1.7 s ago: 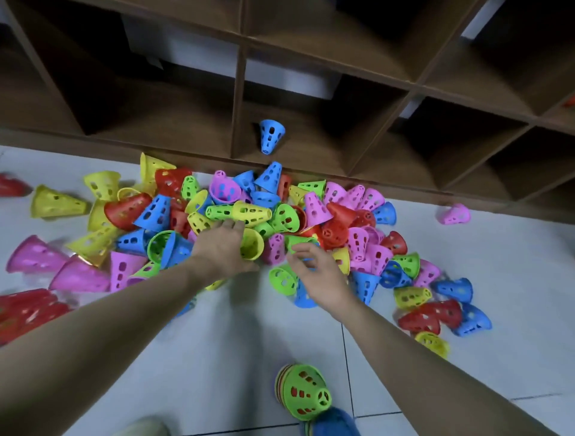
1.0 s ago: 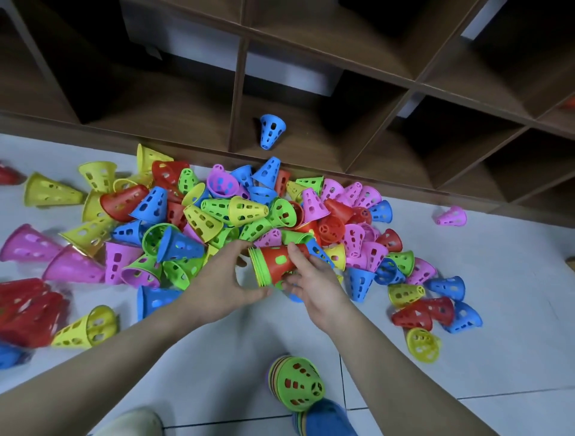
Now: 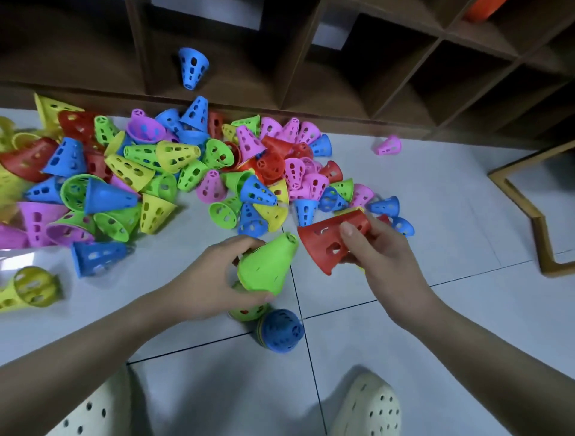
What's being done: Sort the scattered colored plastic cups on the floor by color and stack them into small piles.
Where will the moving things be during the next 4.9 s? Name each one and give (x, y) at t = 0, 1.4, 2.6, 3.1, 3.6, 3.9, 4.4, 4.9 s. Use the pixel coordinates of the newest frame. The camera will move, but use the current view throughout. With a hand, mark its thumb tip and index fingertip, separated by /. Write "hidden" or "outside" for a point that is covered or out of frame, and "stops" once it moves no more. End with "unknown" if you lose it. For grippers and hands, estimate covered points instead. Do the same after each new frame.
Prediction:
red perforated plastic cup: (332, 241) (282, 323) (282, 323) (282, 323) (282, 323) hidden hidden hidden
green perforated plastic cup: (268, 264) (250, 295) (250, 295) hidden hidden hidden hidden hidden
green perforated plastic cup: (225, 213) (231, 207) (227, 244) (253, 286) (252, 299) stops
yellow perforated plastic cup: (271, 216) (271, 216) (292, 212) (304, 259) (309, 314) (291, 323) stops
yellow perforated plastic cup: hidden hidden (285, 240) (279, 275) (279, 275) (279, 275) (279, 275) (280, 285)
blue perforated plastic cup: (252, 222) (252, 222) (252, 222) (252, 222) (252, 222) (252, 222) (252, 222) (215, 235)
left hand: (271, 297)/(273, 257) (242, 220)/(227, 192) (241, 254)/(231, 240) (266, 300)/(261, 266) (259, 316)/(260, 278) (255, 317)/(259, 275) (243, 235)/(243, 209) (219, 245)/(208, 222)
right hand: (346, 227)/(334, 232) (277, 218)/(281, 208) (285, 216)/(291, 213) (297, 267)/(303, 253) (306, 329)/(308, 294) (300, 348)/(292, 314) (285, 279)/(282, 255) (287, 291)/(276, 274)

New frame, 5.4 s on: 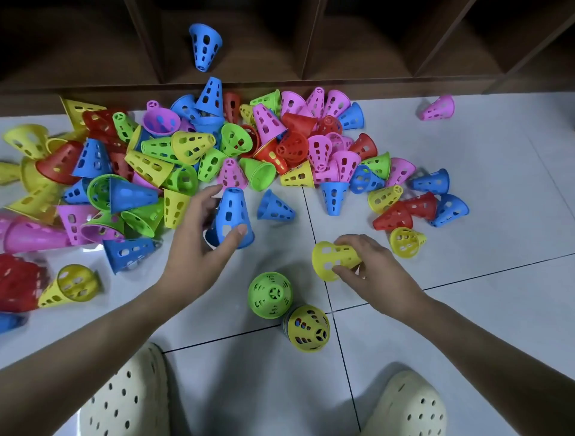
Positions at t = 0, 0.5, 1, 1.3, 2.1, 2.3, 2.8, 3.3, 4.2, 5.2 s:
yellow perforated plastic cup: (335, 259) (325, 303) (313, 331) (308, 333) (305, 331) (305, 331) (305, 331) (305, 331) hidden hidden
blue perforated plastic cup: (233, 218) (270, 291) (274, 296) (273, 295) (273, 294) (273, 294) (273, 294) (273, 294) hidden hidden
yellow perforated plastic cup: (407, 241) (407, 241) (407, 241) (407, 241) (407, 241) (407, 241) (393, 247) (380, 256) (305, 329) (295, 335)
blue perforated plastic cup: (334, 197) (334, 197) (334, 197) (334, 197) (334, 197) (334, 197) (317, 222) (322, 214) (269, 292) (270, 298)
left hand: (243, 227)/(225, 190) (277, 303)/(271, 248) (279, 314)/(282, 272) (278, 309)/(281, 271) (315, 223)/(339, 205) (326, 206)/(349, 177) (311, 228)/(318, 207) (339, 230)/(310, 219) (283, 318)/(283, 275) (286, 215)/(305, 194)
right hand: (334, 269)/(334, 245) (330, 319)/(324, 288) (321, 347)/(307, 319) (310, 358)/(302, 322) (430, 254)/(435, 244) (434, 233)/(436, 242) (397, 239)/(402, 249) (390, 253)/(394, 260) (315, 360)/(315, 314) (398, 244)/(414, 207)

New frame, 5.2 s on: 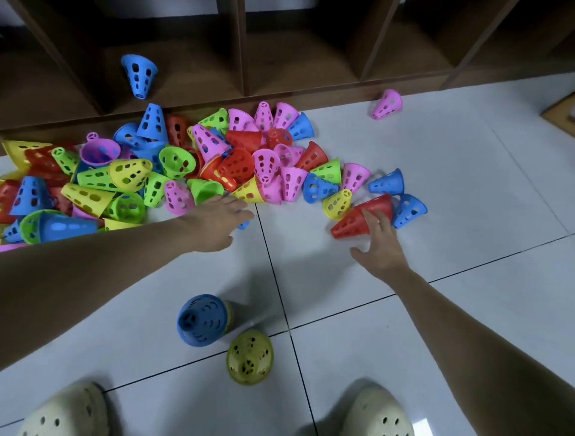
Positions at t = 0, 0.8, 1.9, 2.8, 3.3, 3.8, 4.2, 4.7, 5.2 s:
blue perforated plastic cup: (243, 223) (214, 248) (193, 285) (194, 319) stops
red perforated plastic cup: (350, 225) (314, 258) (264, 329) (244, 359) stops
green perforated plastic cup: (206, 191) (206, 191) (206, 191) (206, 191) (206, 191) (214, 232) (216, 215) (187, 261) (182, 315)
green perforated plastic cup: hidden hidden hidden hidden hidden hidden (202, 249) (196, 254) (187, 260)
yellow perforated plastic cup: (337, 204) (337, 204) (337, 204) (337, 204) (337, 204) (332, 213) (293, 233) (246, 304) (244, 354)
left hand: (231, 233)/(250, 209) (217, 268)/(215, 231) (210, 291)/(201, 262) (204, 253)/(207, 242) (207, 205)/(204, 184) (214, 240)/(209, 221) (219, 230)/(215, 206) (193, 275)/(200, 241) (183, 331)/(197, 286)
right hand: (353, 251)/(366, 211) (309, 272)/(330, 258) (251, 341)/(260, 318) (253, 342)/(264, 299) (295, 238)/(305, 228) (339, 218)/(348, 199) (296, 235)/(298, 222) (245, 308)/(255, 283) (237, 363)/(255, 331)

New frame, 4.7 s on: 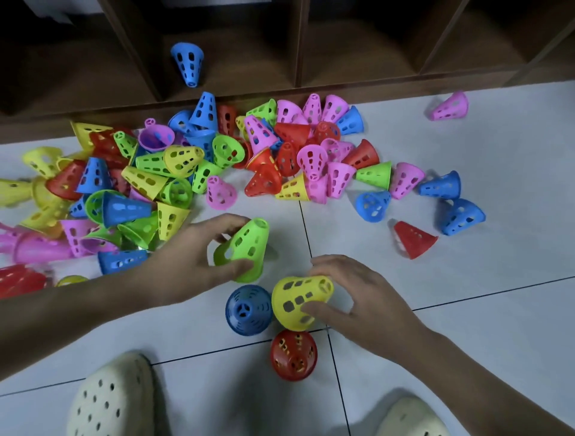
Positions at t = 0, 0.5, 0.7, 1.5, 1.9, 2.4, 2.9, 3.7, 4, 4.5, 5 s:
red perforated plastic cup: (414, 239) (414, 239) (414, 239) (414, 239) (414, 239) (414, 239) (414, 239) (392, 261) (331, 347) (296, 356) (294, 355)
green perforated plastic cup: (243, 251) (238, 305) (243, 313) (254, 310) (254, 310) (254, 310) (254, 310) hidden hidden hidden hidden
green perforated plastic cup: (248, 243) (245, 250) (245, 250) (245, 250) (246, 250) (231, 241) (257, 317) (258, 309) stops
yellow perforated plastic cup: (300, 300) (298, 350) (291, 357) (294, 354) (294, 354) (294, 354) (294, 354) (294, 354) (294, 354) hidden hidden
pink perforated plastic cup: (220, 193) (220, 193) (220, 193) (220, 193) (220, 193) (220, 193) (220, 193) (220, 193) (220, 193) (220, 193) (230, 225)
left hand: (253, 266)/(258, 232) (242, 320)/(255, 277) (241, 333)/(257, 291) (240, 248)/(240, 226) (247, 254)/(250, 234) (220, 221)/(217, 225) (252, 324)/(261, 293) (240, 243)/(240, 247) (231, 260)/(229, 243) (219, 205)/(200, 172) (226, 230)/(227, 213)
right hand: (304, 304)/(309, 279) (294, 358)/(310, 328) (287, 373)/(301, 338) (317, 370)/(311, 318) (342, 338)/(339, 316) (347, 326)/(347, 316) (372, 289)/(372, 273) (382, 251)/(385, 260) (308, 358)/(317, 314) (286, 379)/(295, 335) (283, 378)/(291, 335)

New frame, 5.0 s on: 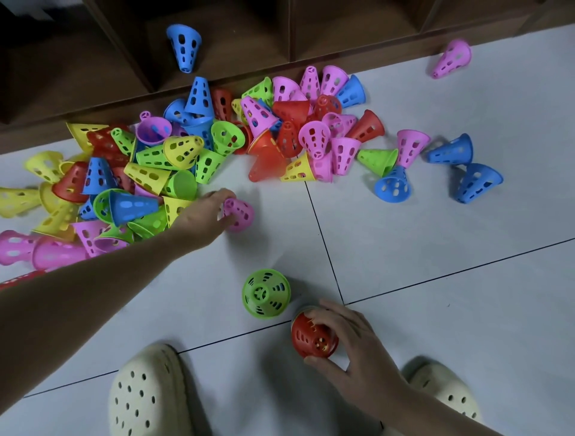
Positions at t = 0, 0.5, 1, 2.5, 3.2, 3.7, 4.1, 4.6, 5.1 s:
pink perforated plastic cup: (237, 213) (237, 232) (265, 300) (268, 289) hidden hidden hidden hidden hidden
yellow perforated plastic cup: (298, 169) (298, 169) (298, 169) (300, 200) (262, 305) (267, 303) stops
blue perforated plastic cup: (393, 185) (393, 185) (393, 185) (398, 152) (353, 258) (324, 345) (314, 336) stops
pink perforated plastic cup: (322, 167) (322, 167) (322, 167) (322, 167) (322, 167) (322, 167) (260, 208) (259, 200) (196, 270)
left hand: (233, 218)/(233, 201) (231, 235)/(215, 226) (266, 317)/(253, 284) (314, 212)/(305, 190) (271, 324)/(266, 288) (241, 279)/(239, 273) (264, 225)/(255, 195) (259, 212)/(259, 178) (189, 284)/(200, 260)
right hand: (305, 356)/(310, 315) (305, 359)/(310, 319) (327, 336)/(327, 303) (391, 156)/(411, 155) (344, 283)/(354, 263) (318, 382)/(321, 332) (328, 352)/(328, 309) (359, 258)/(360, 255) (326, 205)/(329, 202)

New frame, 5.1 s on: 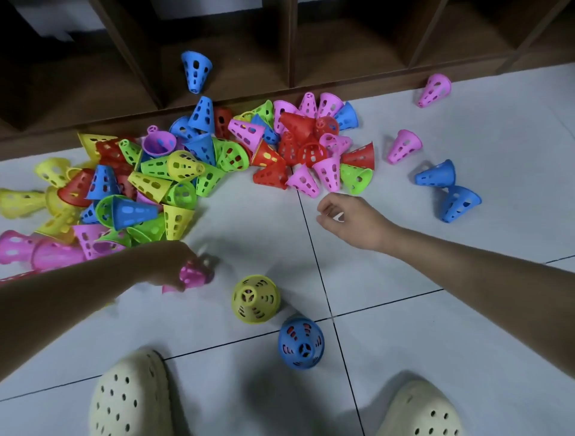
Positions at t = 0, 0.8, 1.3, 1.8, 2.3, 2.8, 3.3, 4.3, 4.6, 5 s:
pink perforated plastic cup: (190, 276) (248, 283) (258, 301) (257, 297) (256, 298) (255, 298) (254, 297) (259, 296) (259, 296) hidden
pink perforated plastic cup: (304, 181) (304, 181) (282, 189) (292, 212) (322, 253) (345, 264) (338, 276) (300, 341) (300, 341) hidden
left hand: (183, 289)/(196, 267) (245, 293)/(239, 267) (260, 322)/(261, 279) (257, 318)/(256, 281) (258, 318)/(261, 276) (262, 315)/(261, 277) (261, 316)/(262, 277) (265, 239)/(279, 230) (343, 206)/(351, 190) (415, 182)/(431, 158)
right hand: (318, 218)/(321, 215) (299, 179)/(306, 163) (276, 203)/(291, 177) (289, 215)/(305, 209) (314, 228)/(303, 247) (343, 264)/(352, 249) (333, 291)/(340, 275) (350, 297)/(350, 274) (450, 220)/(478, 212) (449, 199)/(490, 188)

